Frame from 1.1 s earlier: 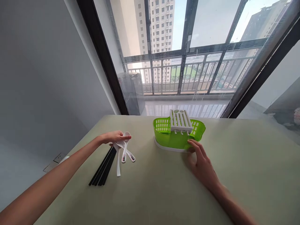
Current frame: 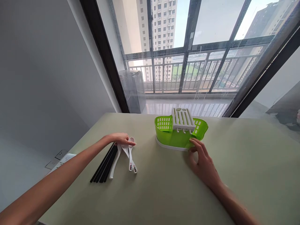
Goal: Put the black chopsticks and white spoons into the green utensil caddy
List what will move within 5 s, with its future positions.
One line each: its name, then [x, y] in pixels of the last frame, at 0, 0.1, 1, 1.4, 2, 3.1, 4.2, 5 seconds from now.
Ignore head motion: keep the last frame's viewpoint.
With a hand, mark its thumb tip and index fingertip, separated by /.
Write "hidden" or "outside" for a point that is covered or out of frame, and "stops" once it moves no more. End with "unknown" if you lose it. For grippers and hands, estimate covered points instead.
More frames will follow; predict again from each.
green utensil caddy: [180, 132] [180, 132] [180, 132] [180, 132] [151, 123] [131, 120] stops
left hand: [137, 146]/[124, 146] [137, 148]/[124, 147] [138, 142]/[129, 139] [195, 118]/[184, 108] [153, 115]/[154, 105] [191, 161]/[195, 156] [191, 162]/[202, 170] [191, 163]/[202, 171]
right hand: [191, 154]/[189, 141] [191, 153]/[189, 141] [190, 153]/[189, 141] [190, 153]/[189, 141] [192, 154]/[190, 146] [181, 174]/[177, 175] [180, 176]/[175, 180] [181, 177]/[175, 178]

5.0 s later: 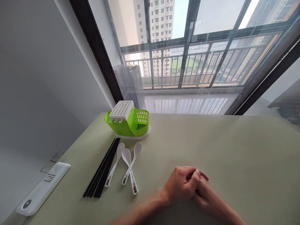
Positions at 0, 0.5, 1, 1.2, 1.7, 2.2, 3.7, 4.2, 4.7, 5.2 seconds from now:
bundle of black chopsticks: [103, 169] [103, 169] [103, 169] [103, 169] [103, 169] [103, 169] [103, 169] [106, 166] [95, 171] [124, 173]
left hand: [200, 173]/[212, 181] [200, 174]/[212, 182] [200, 175]/[213, 184] [200, 175]/[213, 183] [200, 175]/[214, 184] [200, 175]/[214, 184] [100, 172]/[90, 163] [109, 167]/[102, 157] [97, 170]/[97, 168] unknown
right hand: [186, 187]/[180, 188] [187, 188]/[181, 191] [187, 188]/[180, 192] [187, 188]/[180, 192] [188, 189]/[181, 193] [188, 188]/[181, 193] [185, 188]/[192, 199] [185, 187]/[190, 198] [186, 187]/[189, 197] [185, 185]/[187, 195]

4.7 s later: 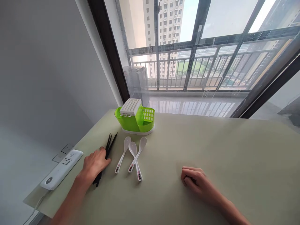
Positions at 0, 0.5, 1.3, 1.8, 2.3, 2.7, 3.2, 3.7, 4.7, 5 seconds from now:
bundle of black chopsticks: [105, 158] [131, 162] [173, 169] [169, 176] stops
white spoon: [123, 154] [123, 154] [123, 154] [123, 154] [127, 146] [138, 147] [189, 156] [194, 159] [198, 164] [200, 175]
white spoon: [136, 161] [136, 161] [136, 161] [136, 161] [134, 151] [142, 151] [195, 159] [197, 158] [205, 178] [203, 191]
white spoon: [138, 154] [138, 154] [138, 154] [138, 154] [139, 150] [147, 149] [204, 159] [211, 160] [213, 187] [217, 188]
right hand: [186, 179]/[189, 188] [186, 177]/[187, 185] [188, 162]/[184, 144] [188, 162]/[183, 147] [192, 161]/[187, 148] [193, 160]/[187, 148] [211, 147]/[201, 142] [224, 141]/[213, 146] [206, 147]/[209, 157] [213, 145]/[212, 154]

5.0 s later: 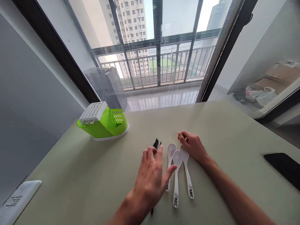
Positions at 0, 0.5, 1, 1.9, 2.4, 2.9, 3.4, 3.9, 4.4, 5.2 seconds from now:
green utensil caddy: [104, 123] [106, 123] [152, 121] [166, 122] stops
left hand: [172, 164]/[162, 145] [97, 115]/[97, 110] [153, 113]/[154, 108] [122, 136]/[128, 145] [125, 139]/[129, 148] [127, 140]/[130, 149] [129, 141]/[131, 149] [132, 144]/[132, 151] stops
right hand: [179, 134]/[181, 141] [190, 128]/[189, 137] [191, 128]/[190, 137] [186, 132]/[184, 124] [184, 134]/[185, 129] [186, 133]/[185, 124] [195, 126]/[194, 128] [192, 126]/[192, 128] stops

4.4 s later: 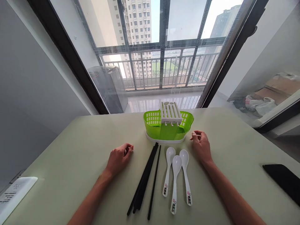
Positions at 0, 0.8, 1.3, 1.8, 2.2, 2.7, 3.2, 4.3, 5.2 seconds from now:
pair of black chopsticks: hidden hidden hidden hidden hidden hidden hidden [135, 158] [129, 154]
left hand: [133, 147]/[132, 151] [133, 148]/[132, 152] [134, 147]/[133, 152] [134, 147]/[133, 152] [135, 149]/[135, 153] [146, 161]/[141, 166] [147, 165]/[141, 167] [136, 160]/[137, 157] [135, 154]/[133, 152]

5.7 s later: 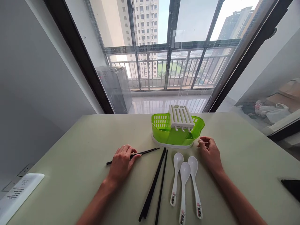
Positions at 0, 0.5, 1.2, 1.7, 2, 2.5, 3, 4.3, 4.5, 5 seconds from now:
pair of black chopsticks: [134, 155] [134, 154] [135, 159] [135, 158] [136, 156] [140, 157] [140, 163] [161, 124] [176, 92] [166, 113]
left hand: [140, 154]/[136, 154] [139, 153]/[136, 153] [141, 158]/[137, 155] [142, 156]/[137, 156] [141, 154]/[139, 156] [144, 158]/[143, 158] [141, 163]/[144, 171] [149, 161]/[151, 172] [152, 163]/[154, 168] [153, 165]/[154, 169]
right hand: [200, 139]/[200, 140] [200, 140]/[201, 140] [199, 140]/[201, 141] [200, 140]/[201, 140] [200, 141]/[201, 141] [207, 142]/[209, 141] [146, 168]/[144, 152] [167, 100]/[166, 116] [188, 62]/[181, 86] [163, 96]/[167, 105]

